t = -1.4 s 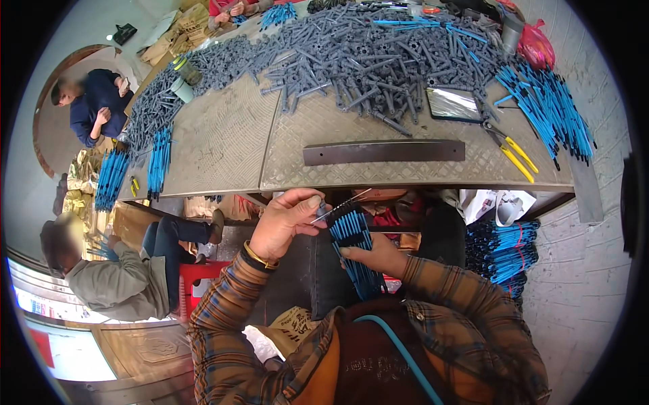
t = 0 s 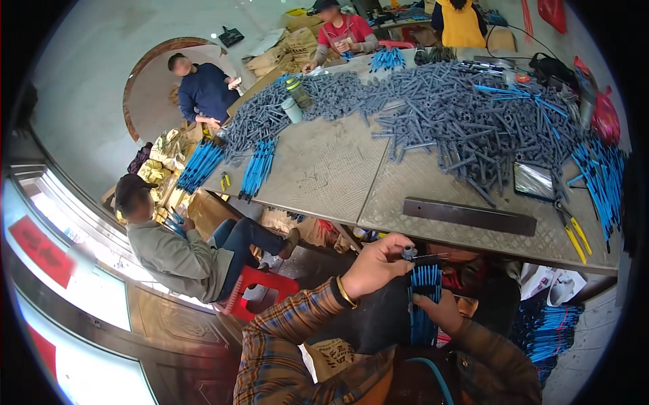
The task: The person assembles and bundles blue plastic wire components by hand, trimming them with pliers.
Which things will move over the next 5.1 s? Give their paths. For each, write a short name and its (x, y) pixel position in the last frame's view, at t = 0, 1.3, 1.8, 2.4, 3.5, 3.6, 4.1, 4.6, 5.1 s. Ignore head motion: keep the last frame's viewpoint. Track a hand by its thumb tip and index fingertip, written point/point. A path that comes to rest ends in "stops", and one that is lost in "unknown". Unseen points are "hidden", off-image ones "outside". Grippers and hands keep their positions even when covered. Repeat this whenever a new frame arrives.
bundle of blue ribs with black tips: (424, 302) (420, 304) (421, 301) (419, 301) (420, 303) (420, 301) (430, 306) (430, 297) (441, 305)
grey plastic notched hub: (409, 253) (407, 257) (411, 251) (408, 255) (414, 252) (414, 250) (413, 256) (418, 254) (423, 262)
left hand: (408, 269)/(413, 248) (408, 272)/(410, 251) (412, 264)/(416, 245) (408, 269)/(417, 249) (418, 267)/(420, 254) (419, 265)/(420, 251) (412, 268)/(421, 251) (422, 269)/(428, 254) (422, 277)/(433, 266)
right hand: (415, 300)/(413, 299) (413, 291)/(409, 298) (417, 285)/(408, 295) (415, 286)/(406, 298) (415, 290)/(412, 291) (419, 289)/(423, 282) (433, 285)/(419, 274) (428, 289)/(431, 285) (442, 291)/(428, 291)

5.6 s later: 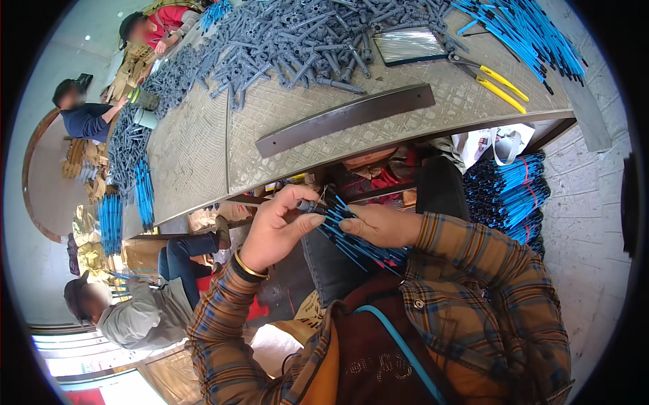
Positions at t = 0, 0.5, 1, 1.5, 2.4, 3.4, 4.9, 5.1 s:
bundle of blue ribs with black tips: (355, 241) (347, 234) (361, 239) (361, 240) (368, 240) (344, 234) (344, 250) (347, 252)
grey plastic notched hub: (305, 206) (305, 203) (309, 207) (316, 201) (324, 194) (301, 192) (300, 213) (303, 217)
left hand: (320, 217)/(319, 200) (313, 213)/(314, 198) (317, 220)/(313, 195) (320, 205)/(332, 192) (339, 194)/(338, 187) (313, 193)/(314, 182) (309, 216)/(316, 205) (317, 222)/(321, 210)
right hand: (342, 225)/(348, 226) (349, 232)/(349, 207) (353, 225)/(351, 217) (357, 231)/(357, 212) (371, 224)/(355, 189) (341, 215)/(336, 199) (342, 234)/(342, 222) (344, 237)/(344, 227)

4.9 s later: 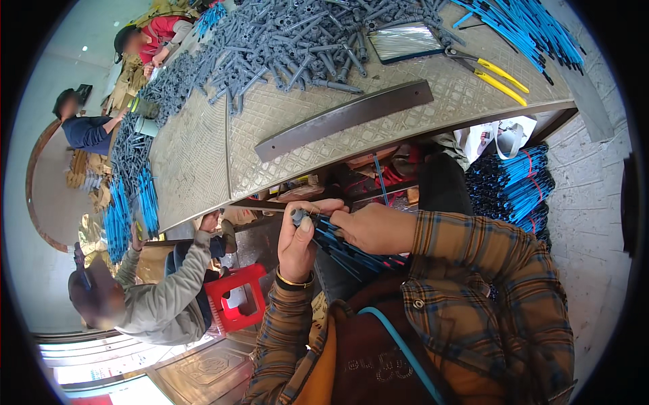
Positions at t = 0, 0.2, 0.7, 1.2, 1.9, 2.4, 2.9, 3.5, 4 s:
bundle of blue ribs with black tips: (347, 252) (349, 254) (352, 264) (359, 258) (362, 237) (365, 242) (372, 251) (380, 254) (375, 248)
grey plastic notched hub: (300, 217) (304, 221) (313, 230) (320, 225) (338, 206) (345, 210) (351, 225) (376, 231) (361, 221)
yellow-handled pliers: (489, 74) (489, 74) (489, 74) (489, 74) (482, 69) (502, 80) (391, 178) (404, 180) (415, 203)
left hand: (310, 220)/(317, 208) (318, 225)/(321, 214) (337, 224)/(326, 220) (340, 211)/(331, 213) (349, 202)/(340, 203) (360, 207)/(350, 208) (374, 227)/(361, 220) (392, 234)/(378, 223) (377, 222)/(365, 214)
right hand: (345, 236)/(344, 224) (346, 239)/(346, 229) (354, 245)/(349, 233) (359, 240)/(354, 226) (492, 78)/(494, 60) (501, 106)/(507, 97) (422, 161)/(410, 154) (424, 160)/(412, 157) (450, 223)/(432, 210)

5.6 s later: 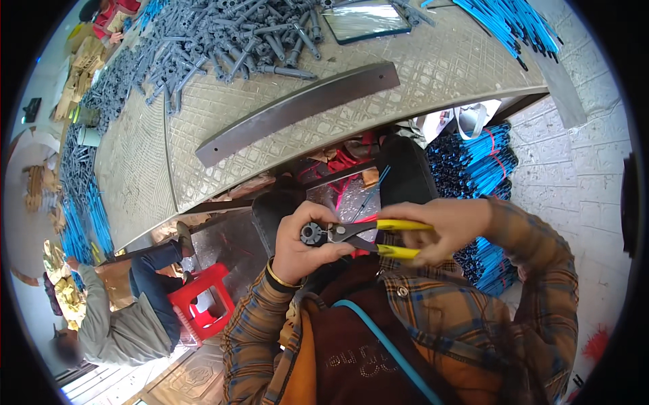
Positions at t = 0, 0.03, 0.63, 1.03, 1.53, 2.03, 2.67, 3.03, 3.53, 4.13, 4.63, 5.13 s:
grey plastic notched hub: (312, 234) (310, 235) (319, 237) (320, 232) (317, 233) (314, 235) (262, 231) (266, 239) (278, 234) (293, 234) (299, 233) (302, 220)
yellow-handled pliers: (375, 237) (373, 233) (387, 249) (385, 243) (386, 238) (381, 234) (334, 188) (320, 211) (356, 225) (363, 226) (368, 225) (371, 226)
right hand: (416, 266)/(392, 265) (416, 266)/(391, 265) (418, 261)/(388, 253) (402, 246)/(390, 243) (407, 245)/(409, 255) (397, 250)/(406, 254) (339, 228)/(337, 213) (325, 235)/(323, 221) (378, 247)/(356, 230) (392, 249)/(368, 232) (396, 247)/(378, 234) (371, 244)/(369, 244)

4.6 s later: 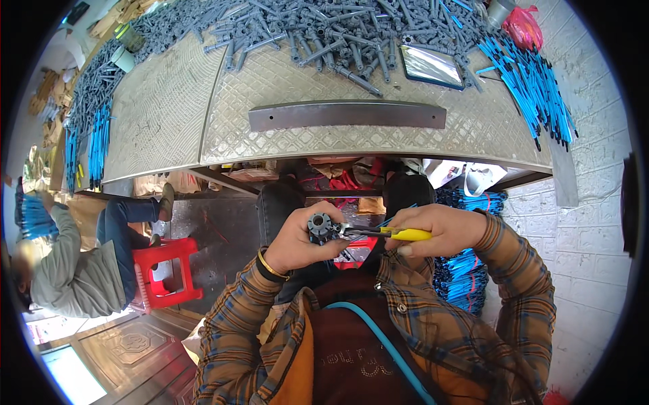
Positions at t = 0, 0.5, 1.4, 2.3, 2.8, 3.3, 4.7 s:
bundle of blue ribs with black tips: (331, 245) (328, 248) (327, 244) (337, 244) (331, 247) (337, 252) (343, 256)
grey plastic notched hub: (320, 224) (324, 214) (322, 209) (339, 208) (324, 216) (339, 231) (336, 228)
yellow-handled pliers: (386, 233) (376, 241) (370, 235) (396, 227) (383, 239) (386, 266) (393, 256)
left hand: (342, 247)/(343, 229) (348, 235)/(342, 222) (346, 230)/(348, 210) (363, 239)/(366, 211) (349, 245)/(349, 215) (356, 256)/(357, 228) (358, 265)/(364, 226)
right hand: (407, 258)/(391, 244) (373, 256)/(368, 257) (363, 247)/(359, 247) (414, 252)/(393, 226) (399, 273)/(380, 240) (399, 273)/(376, 261) (406, 266)/(403, 278)

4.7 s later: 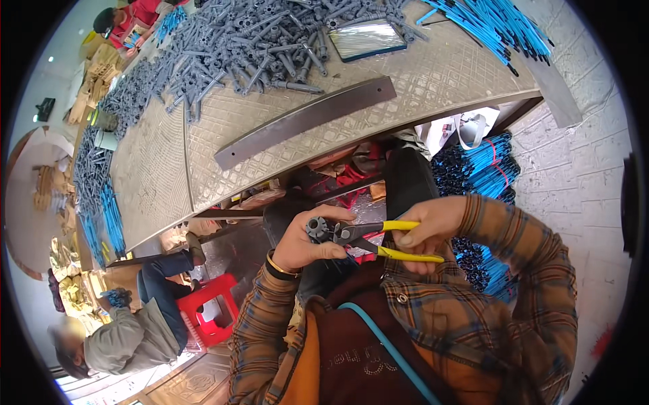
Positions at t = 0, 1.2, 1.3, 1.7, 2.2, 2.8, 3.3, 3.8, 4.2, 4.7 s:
bundle of blue ribs with black tips: (333, 253) (332, 246) (330, 245) (330, 238) (291, 236) (291, 243) (274, 273) (289, 276) (325, 284) (318, 304)
grey plastic notched hub: (317, 229) (304, 216) (302, 212) (297, 202) (226, 218) (220, 215) (207, 260) hidden hidden hidden
yellow-handled pliers: (384, 239) (365, 226) (363, 221) (351, 204) (450, 80) (467, 66) stops
left hand: (347, 258)/(348, 218) (337, 231)/(331, 220) (334, 227)/(328, 216) (334, 213)/(326, 195) (257, 218)/(254, 203) (238, 212)/(242, 201) (209, 250)/(218, 240) (204, 249)/(228, 250) (289, 260)/(293, 254) (313, 298)/(320, 301)
right hand: (401, 246)/(404, 258) (377, 242)/(375, 234) (374, 237)/(374, 227) (373, 224)/(383, 204) (458, 106)/(461, 88) unknown

